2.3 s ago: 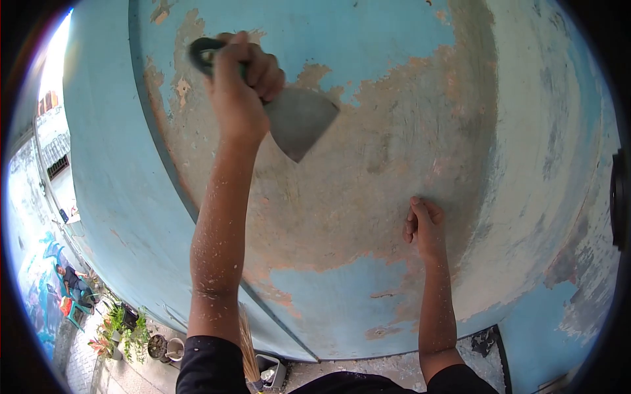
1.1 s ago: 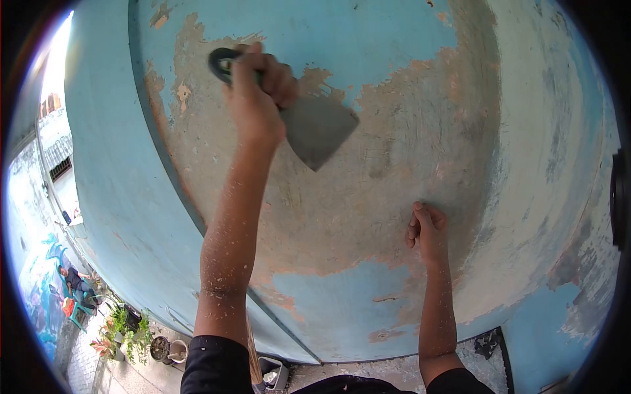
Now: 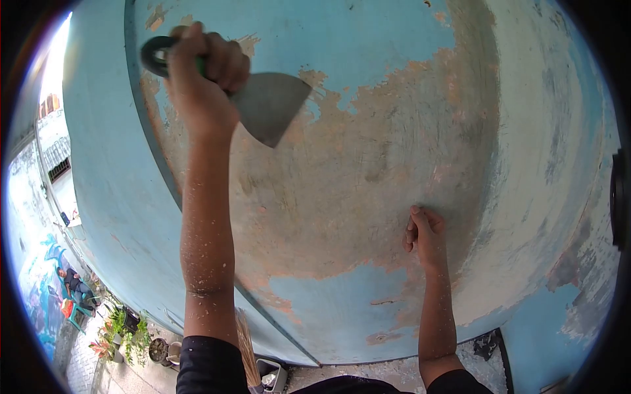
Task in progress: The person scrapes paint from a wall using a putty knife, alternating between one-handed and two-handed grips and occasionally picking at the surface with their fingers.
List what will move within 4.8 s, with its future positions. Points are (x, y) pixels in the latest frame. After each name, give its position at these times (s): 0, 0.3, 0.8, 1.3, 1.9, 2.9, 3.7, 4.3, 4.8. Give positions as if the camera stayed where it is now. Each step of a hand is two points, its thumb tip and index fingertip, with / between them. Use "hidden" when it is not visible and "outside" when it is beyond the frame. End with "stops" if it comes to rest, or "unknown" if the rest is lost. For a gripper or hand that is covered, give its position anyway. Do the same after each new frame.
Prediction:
putty knife with green and black handle: (246, 96) (279, 106) (227, 79) (252, 91) (276, 98) (282, 93) (242, 76) (250, 85) (225, 74)
left hand: (200, 33)/(196, 60) (242, 37)/(238, 66) (164, 23)/(168, 53) (199, 27)/(201, 49) (238, 26)/(238, 51) (247, 19)/(242, 45) (191, 17)/(190, 47) (199, 27)/(204, 53) (176, 16)/(187, 40)

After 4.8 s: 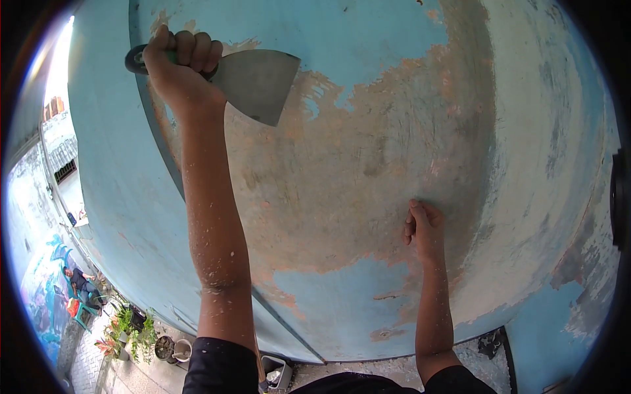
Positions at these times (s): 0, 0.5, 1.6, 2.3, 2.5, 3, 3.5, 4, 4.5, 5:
putty knife with green and black handle: (227, 77) (244, 81) (251, 102) (277, 113) (277, 111) (261, 98) (273, 107) (233, 109) (217, 106) (185, 108)
left hand: (180, 25)/(192, 47) (209, 17)/(205, 41) (212, 45)/(214, 70) (220, 40)/(226, 74) (234, 44)/(238, 80) (222, 30)/(221, 69) (218, 58)/(222, 83) (177, 57)/(181, 91) (148, 64)/(164, 94) (119, 78)/(136, 105)

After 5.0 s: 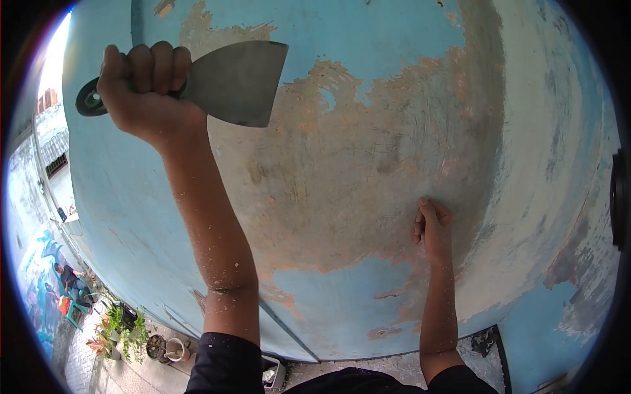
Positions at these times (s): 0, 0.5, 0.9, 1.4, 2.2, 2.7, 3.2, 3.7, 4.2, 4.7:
putty knife with green and black handle: (197, 87) (234, 83) (214, 94) (270, 99) (242, 102) (250, 106) (256, 98) (223, 102) (270, 99) (250, 111)
left hand: (123, 47)/(139, 80) (149, 38)/(167, 81) (130, 56)/(151, 94) (203, 45)/(211, 82) (180, 51)/(193, 85) (201, 51)/(200, 78) (207, 38)/(207, 67) (155, 51)/(160, 85) (233, 35)/(228, 65) (202, 53)/(203, 86)

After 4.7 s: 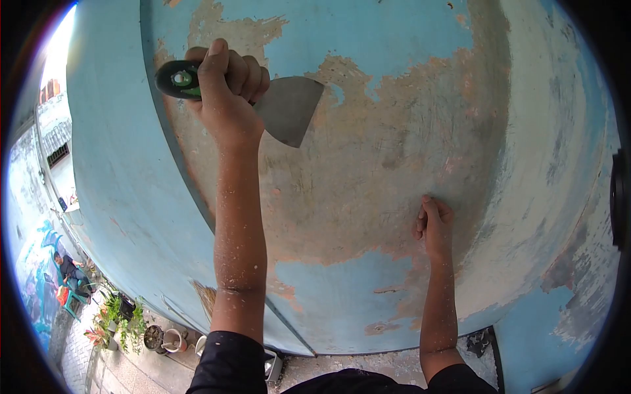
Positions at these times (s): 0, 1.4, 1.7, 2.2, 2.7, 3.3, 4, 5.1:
putty knife with green and black handle: (263, 101) (292, 153) (380, 306) (448, 206) (373, 121) (378, 132) (417, 127) (386, 116)
left hand: (218, 43)/(217, 75) (347, 147)/(331, 151) (384, 316)/(372, 291) (328, 313)/(311, 293) (312, 322)/(308, 312) (311, 321)/(307, 313) (314, 324)/(311, 317) (300, 337)/(298, 331)
right hand: (427, 195)/(425, 217) (428, 196)/(425, 216) (381, 318)/(372, 284) (556, 211)/(516, 220) (446, 66)/(434, 104) (443, 76)/(423, 106) (475, 87)/(456, 121) (450, 71)/(440, 102)

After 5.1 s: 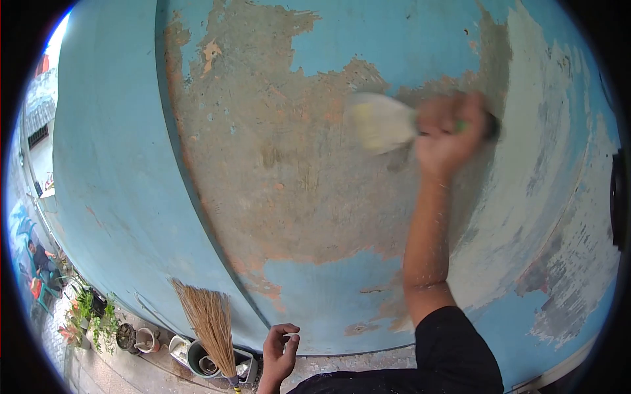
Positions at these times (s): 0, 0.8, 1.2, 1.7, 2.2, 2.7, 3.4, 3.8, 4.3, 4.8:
putty knife with green and black handle: (411, 123) (435, 127) (449, 117) (452, 116) (475, 129) (464, 148) (455, 150) (459, 155) (462, 151) (491, 148)
left hand: (297, 337)/(294, 330) (296, 347)/(293, 340) (302, 348)/(299, 342) (322, 348)/(320, 342) (332, 347)/(332, 341) (334, 350)/(333, 342) (342, 345)/(340, 336) (335, 344)/(334, 336) (347, 347)/(346, 340) (346, 346)/(346, 340)
right hand: (472, 94)/(459, 117) (504, 108)/(480, 133) (515, 94)/(499, 122) (517, 106)/(498, 126) (524, 117)/(503, 133) (520, 139)/(500, 161) (524, 157)/(506, 171) (531, 153)/(507, 170) (527, 144)/(506, 158) (536, 135)/(517, 154)

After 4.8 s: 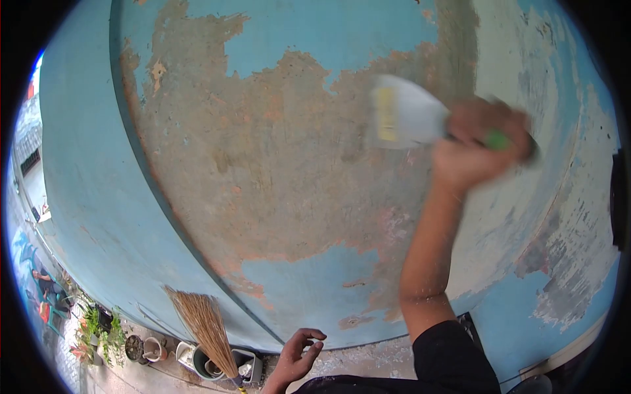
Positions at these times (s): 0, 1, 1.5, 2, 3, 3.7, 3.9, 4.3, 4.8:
putty knife with green and black handle: (443, 123) (412, 111) (393, 107) (396, 105) (403, 112) (427, 115) (427, 107) (432, 105) (407, 112)
left hand: (320, 344)/(321, 338) (314, 347)/(313, 339) (318, 344)/(318, 335) (319, 340)/(318, 331) (315, 349)/(315, 341) (303, 350)/(302, 342) unknown
right hand: (502, 101)/(479, 127) (497, 93)/(478, 112) (460, 69)/(448, 97) (476, 81)/(463, 108) (467, 76)/(459, 99) (510, 102)/(499, 122) (514, 76)/(492, 99) (496, 65)/(472, 93) (505, 92)/(481, 122)

